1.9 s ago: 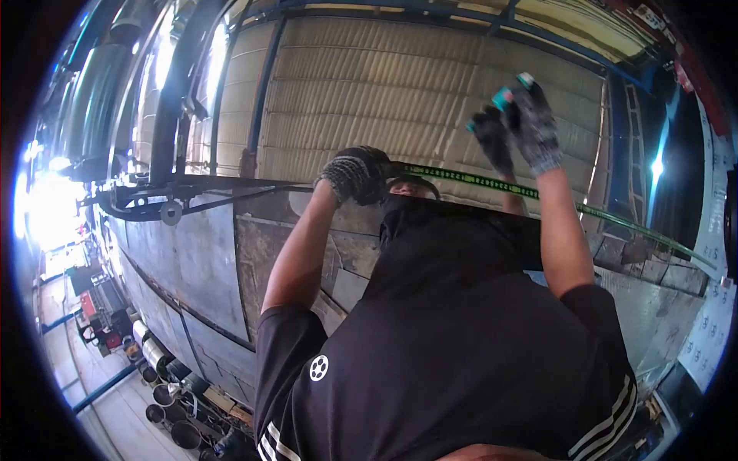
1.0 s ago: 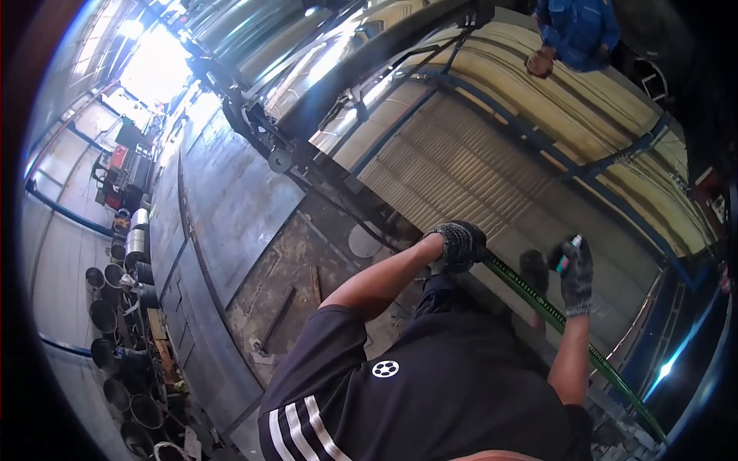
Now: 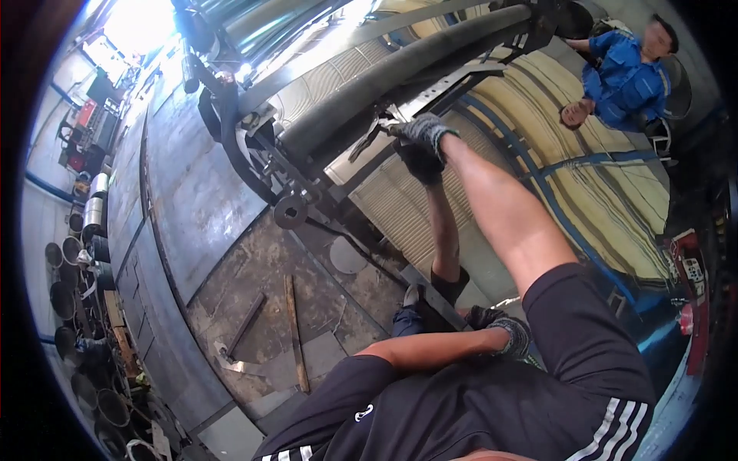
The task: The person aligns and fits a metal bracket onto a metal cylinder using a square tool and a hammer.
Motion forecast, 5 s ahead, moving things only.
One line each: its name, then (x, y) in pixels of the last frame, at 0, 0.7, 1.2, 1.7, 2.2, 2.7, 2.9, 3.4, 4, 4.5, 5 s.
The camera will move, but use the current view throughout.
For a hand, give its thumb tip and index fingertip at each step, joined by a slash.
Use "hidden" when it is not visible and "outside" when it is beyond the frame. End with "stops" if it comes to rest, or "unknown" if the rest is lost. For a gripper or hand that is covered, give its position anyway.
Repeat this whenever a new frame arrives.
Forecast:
tape measure with green blade: (521, 346) hidden hidden hidden hidden hidden hidden (533, 363) (541, 370) stops
teal and white marker pen: hidden hidden hidden hidden hidden hidden hidden hidden (580, 284) (602, 326) (625, 363)
silver locking pliers: (376, 129) (375, 130) (375, 131) (376, 131) (377, 128) (376, 128) (386, 126) (423, 143) (548, 261) (591, 301) (610, 343)
triangular steel square with holes: (432, 92) (432, 92) (432, 92) (432, 92) (432, 92) (432, 92) (438, 89) (460, 99) (575, 212) (619, 274) (636, 321)
left hand: (511, 360)/(516, 355) (504, 358)/(507, 354) (507, 360)/(509, 356) (506, 356)/(507, 352) (505, 356)/(506, 352) (511, 356)/(511, 352) (511, 361)/(511, 356) (528, 370)/(527, 365) (520, 372)/(524, 372) (526, 380)/(533, 373) (531, 379)/(537, 372)
right hand: (389, 132)/(409, 133) (385, 132)/(399, 140) (388, 130)/(401, 140) (386, 127)/(405, 137) (383, 123)/(399, 130) (386, 125)/(404, 140) (392, 126)/(406, 138) (439, 160)/(447, 172) (562, 289)/(565, 297) (592, 325)/(595, 324) (620, 356)/(626, 356)

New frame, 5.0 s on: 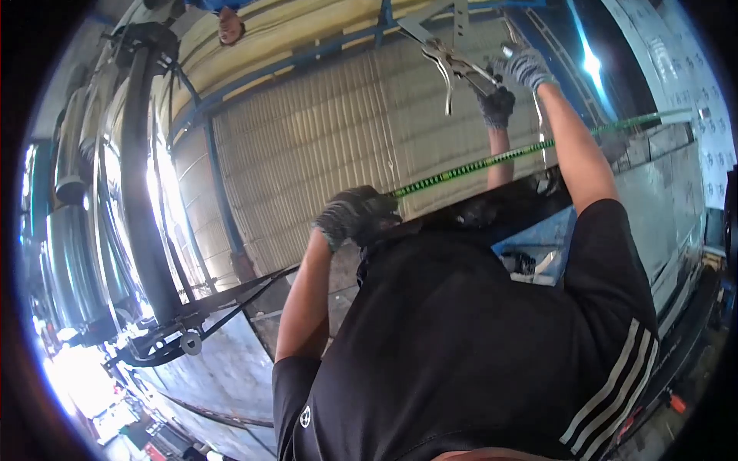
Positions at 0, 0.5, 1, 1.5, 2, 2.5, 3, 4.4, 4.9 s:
tape measure with green blade: (381, 204) (306, 252) (298, 257) (290, 250) (279, 259) (276, 258) (282, 262) stops
teal and white marker pen: (509, 53) (548, 123) (550, 122) (538, 129) (496, 138) (483, 143) (488, 145) (460, 174) (457, 174)
triangular steel square with holes: (444, 22) (513, 9) stops
left hand: (385, 224)/(390, 207) (318, 256)/(310, 254) (301, 268)/(293, 259) (300, 252)/(293, 252) (286, 262)/(283, 251) (278, 274)/(282, 251) (286, 262)/(280, 259) (282, 271)/(283, 252) (286, 273)/(288, 250)
right hand: (492, 58)/(503, 48) (564, 98)/(552, 97) (551, 118)/(547, 114) (540, 121)/(538, 120) (491, 139)/(497, 121) (479, 151)/(486, 125) (487, 151)/(482, 137) (453, 182)/(455, 171) (451, 183)/(451, 171)

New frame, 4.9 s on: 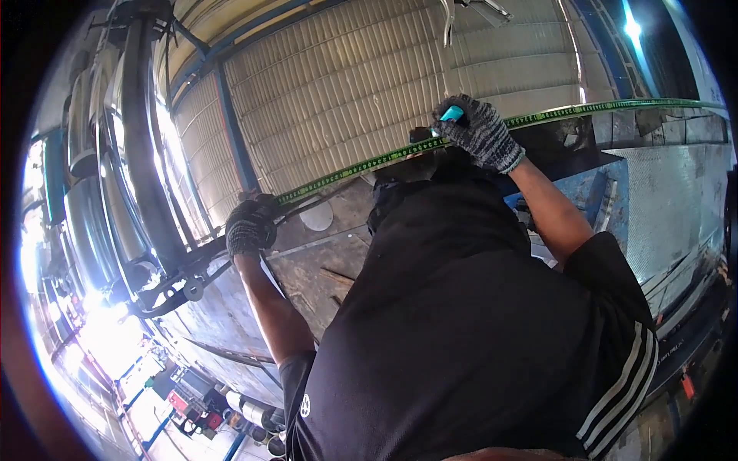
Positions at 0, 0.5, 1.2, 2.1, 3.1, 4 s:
tape measure with green blade: (265, 207) (266, 208) (285, 244) (336, 193) (349, 176) (350, 172)
teal and white marker pen: (449, 116) (453, 111) (580, 153) (529, 93) (578, 92) (534, 86)
left hand: (269, 221)/(272, 197) (266, 218)/(270, 205) (289, 240)/(301, 239) (347, 199)/(361, 171) (365, 182)/(377, 149) (370, 176)/(382, 143)
right hand: (440, 127)/(441, 113) (444, 122)/(445, 106) (586, 120)/(577, 129) (510, 88)/(504, 90) (571, 81)/(559, 75) (515, 76)/(501, 73)

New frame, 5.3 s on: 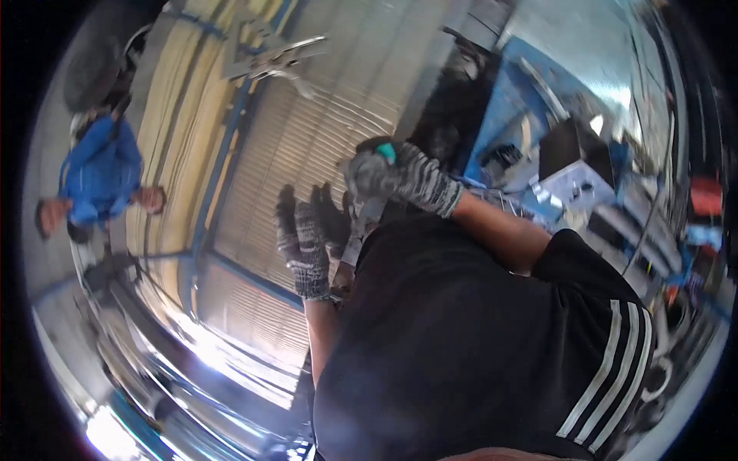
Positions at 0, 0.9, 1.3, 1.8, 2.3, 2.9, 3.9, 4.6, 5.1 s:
teal and white marker pen: (386, 151) hidden hidden hidden hidden hidden hidden (608, 310) hidden
silver locking pliers: (280, 63) (280, 63) (270, 97) (266, 221) (255, 271) (255, 293) (259, 292) (342, 293) (542, 257)
triangular steel square with holes: (251, 44) (251, 44) (251, 44) (236, 91) (239, 100) (236, 115) (239, 76) (551, 377) (578, 321)
left hand: (308, 207)/(287, 191) (286, 168)/(259, 167) (288, 110)/(268, 112) (290, 236)/(288, 231) (273, 284)/(272, 278) (272, 306)/(272, 300) (279, 312)/(280, 306) (355, 332)/(353, 303) (550, 280)/(542, 275)
right hand: (366, 180)/(362, 156) (512, 113)/(517, 113) (447, 25)/(448, 11) (285, 112)/(285, 95) (290, 129)/(294, 115) (280, 127)/(281, 107) (163, 64)/(164, 86) (536, 414)/(541, 388) (567, 328)/(563, 326)

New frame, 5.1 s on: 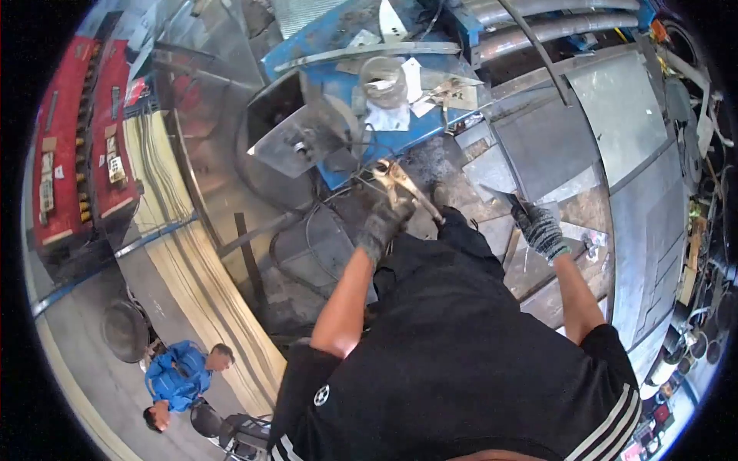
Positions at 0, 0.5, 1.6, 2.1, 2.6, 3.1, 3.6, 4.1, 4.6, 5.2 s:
silver locking pliers: (400, 187) (428, 98) (428, 87) (428, 87) (428, 87) hidden hidden hidden hidden hidden
triangular steel square with holes: (506, 201) (524, 247) (567, 231) (597, 192) (593, 132) (572, 124) (553, 113) (533, 85) stops
steel hammer: hidden hidden hidden hidden hidden (612, 33) (584, 37) (569, 45) (564, 65) (557, 65)
left hand: (408, 206)/(407, 205) (434, 97)/(422, 98) (542, 224)/(539, 210) (585, 200)/(572, 192) (588, 141)/(576, 135) (586, 140)/(579, 150) (568, 117)/(569, 127) (538, 99)/(536, 107) (534, 109)/(529, 119) (537, 109)/(532, 119)
right hand: (513, 214)/(515, 213) (522, 254)/(522, 256) (554, 296)/(553, 295) (544, 295)/(543, 289) (620, 233)/(617, 223) (639, 96)/(638, 103) (581, 48)/(584, 53) (576, 56)/(577, 57) (575, 83)/(573, 80) (557, 77)/(556, 73)

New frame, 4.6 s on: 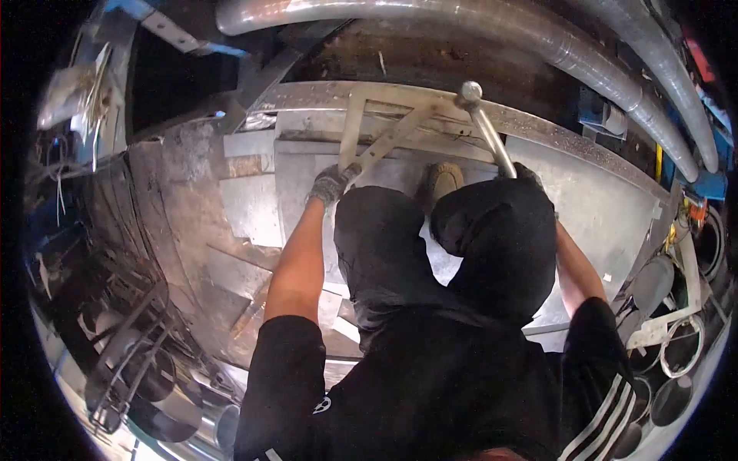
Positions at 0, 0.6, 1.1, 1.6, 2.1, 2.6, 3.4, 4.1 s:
steel hammer: (482, 121) (448, 109) (431, 106) (413, 115) (428, 96) (477, 108) (415, 107) (483, 119)
left hand: (360, 166)/(348, 175) (365, 170)/(354, 179) (361, 168)/(347, 174) (363, 179)/(352, 185) (363, 180)/(349, 186) (357, 176)/(344, 184) (368, 175)/(357, 173) (344, 162)/(344, 167)
right hand: (503, 179)/(507, 169) (458, 138)/(468, 127) (449, 133)/(457, 113) (438, 129)/(452, 116) (450, 136)/(453, 121) (474, 140)/(480, 135) (433, 130)/(446, 126) (483, 137)/(488, 145)

